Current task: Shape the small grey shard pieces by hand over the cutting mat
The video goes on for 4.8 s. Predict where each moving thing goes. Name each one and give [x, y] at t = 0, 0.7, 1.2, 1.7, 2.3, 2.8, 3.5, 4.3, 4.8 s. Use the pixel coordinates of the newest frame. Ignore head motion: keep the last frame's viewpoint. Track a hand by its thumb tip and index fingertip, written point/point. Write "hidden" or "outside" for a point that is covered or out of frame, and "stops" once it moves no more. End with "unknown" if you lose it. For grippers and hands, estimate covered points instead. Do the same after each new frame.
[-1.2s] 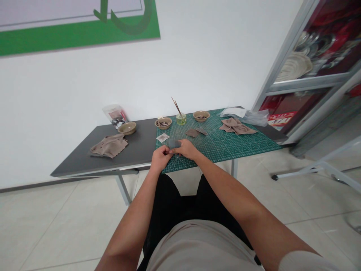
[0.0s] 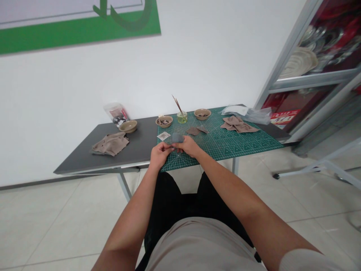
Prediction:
left hand: [173, 149]/[168, 150] [172, 147]/[170, 143] [173, 148]/[173, 149] [173, 148]/[172, 151] [172, 146]/[170, 147] [171, 147]/[170, 142] [174, 149]/[171, 147] stops

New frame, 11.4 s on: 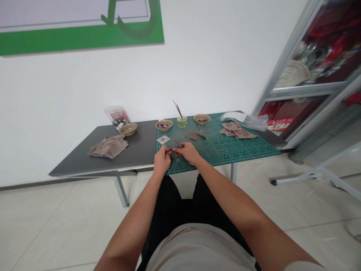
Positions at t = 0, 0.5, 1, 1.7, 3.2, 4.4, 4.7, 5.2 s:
grey sandpaper square: [177, 145] [177, 146] [179, 145] [176, 153] stops
left hand: [169, 152]/[170, 153] [169, 152]/[170, 153] [168, 149]/[168, 149] [172, 151]/[171, 150] [175, 154]/[176, 151] [169, 155]/[173, 145] stops
right hand: [171, 149]/[173, 150] [171, 150]/[173, 151] [184, 145]/[180, 140] [175, 151]/[171, 147] [180, 152]/[179, 150] [177, 154]/[176, 154] stops

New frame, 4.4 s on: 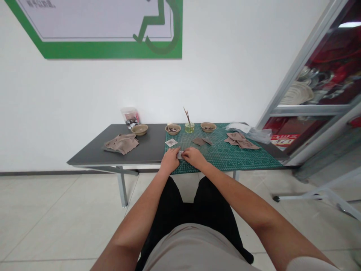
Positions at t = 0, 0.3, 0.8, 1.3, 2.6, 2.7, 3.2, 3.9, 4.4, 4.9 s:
grey sandpaper square: [180, 154] [182, 155] [183, 155] [181, 154] [180, 154] [181, 154] [182, 152] [190, 142] stops
left hand: [176, 156]/[180, 148] [176, 157]/[179, 147] [176, 156]/[180, 148] [176, 156]/[179, 150] [177, 156]/[180, 150] [177, 156]/[181, 150] [180, 155]/[182, 152] [173, 151]/[173, 148] [174, 151]/[174, 148] [175, 153]/[175, 151]
right hand: [183, 156]/[182, 157] [185, 155]/[184, 156] [185, 155]/[184, 155] [183, 158]/[181, 158] [181, 156]/[180, 157] [182, 156]/[182, 157] [182, 154]/[182, 148] [190, 144]/[190, 144] [194, 145]/[193, 145] [178, 141]/[182, 137]

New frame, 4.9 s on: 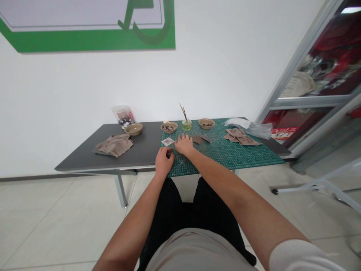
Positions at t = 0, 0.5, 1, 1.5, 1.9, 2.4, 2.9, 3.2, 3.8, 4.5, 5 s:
grey sandpaper square with white printed back: [168, 142] [164, 142] [164, 142] [166, 141] [174, 140] [184, 143] [195, 140] [197, 141] [192, 142] stops
small dark shard: [169, 154] [165, 152] [165, 153] [165, 153] [164, 152] [177, 149] [182, 149] [179, 147] [183, 147] stops
left hand: [172, 154]/[172, 151] [168, 153]/[168, 152] [168, 153]/[168, 151] [168, 153]/[168, 152] [168, 152]/[168, 150] [179, 150]/[178, 150] [185, 151]/[184, 151] [183, 148]/[181, 149] [185, 151]/[184, 150] [183, 151]/[181, 153] [184, 151]/[182, 152]
right hand: [175, 140]/[179, 136] [162, 146]/[164, 139] [164, 146]/[169, 140] [166, 145]/[168, 140] [174, 142]/[174, 140] [185, 145]/[179, 141] [196, 137]/[189, 134] [195, 137]/[192, 135] [186, 146]/[186, 144] [182, 149]/[182, 149] [184, 147]/[184, 148]

